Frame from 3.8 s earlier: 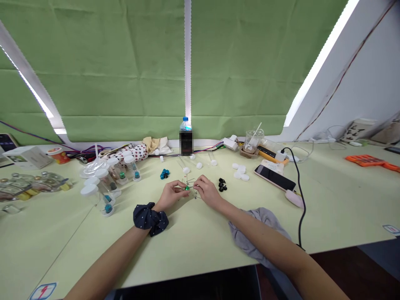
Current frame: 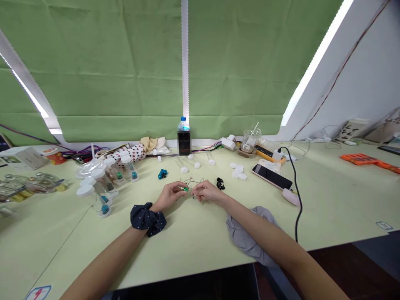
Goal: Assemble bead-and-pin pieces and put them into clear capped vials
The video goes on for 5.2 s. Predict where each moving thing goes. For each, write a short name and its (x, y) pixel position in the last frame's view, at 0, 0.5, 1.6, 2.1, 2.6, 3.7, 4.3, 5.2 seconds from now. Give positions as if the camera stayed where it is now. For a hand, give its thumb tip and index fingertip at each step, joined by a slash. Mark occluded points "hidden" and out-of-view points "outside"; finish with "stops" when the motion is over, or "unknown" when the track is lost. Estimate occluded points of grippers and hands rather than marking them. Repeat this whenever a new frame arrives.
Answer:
green bead with metal pin: (186, 189) (185, 188) (179, 181) (178, 181) (177, 180) (181, 183) (184, 186) (185, 187)
small black bead: hidden hidden hidden hidden (217, 179) (191, 186) (189, 188) (189, 188)
left hand: (187, 193)/(188, 188) (187, 192)/(188, 187) (180, 184)/(179, 180) (180, 183)/(178, 181) (179, 181)/(178, 177) (182, 185)/(182, 181) (185, 189)/(185, 184) (186, 191)/(185, 185)
right hand: (192, 192)/(192, 196) (192, 190)/(191, 195) (203, 183)/(204, 186) (203, 186)/(203, 188) (217, 178)/(217, 178) (192, 189)/(193, 188) (189, 195)/(190, 190) (190, 191)/(190, 188)

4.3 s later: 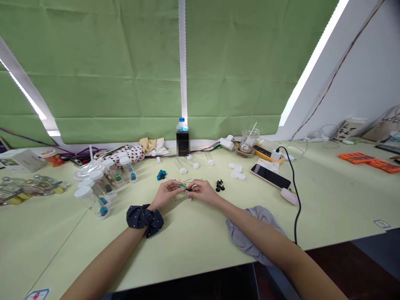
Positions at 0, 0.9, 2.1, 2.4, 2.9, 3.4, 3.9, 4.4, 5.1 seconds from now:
right hand: (188, 196)/(189, 190) (189, 192)/(189, 189) (190, 193)/(189, 190) (190, 189)/(189, 189) (190, 185)/(192, 187) (189, 191)/(190, 187) (189, 189)/(189, 188) (190, 189)/(188, 188) (192, 184)/(193, 185)

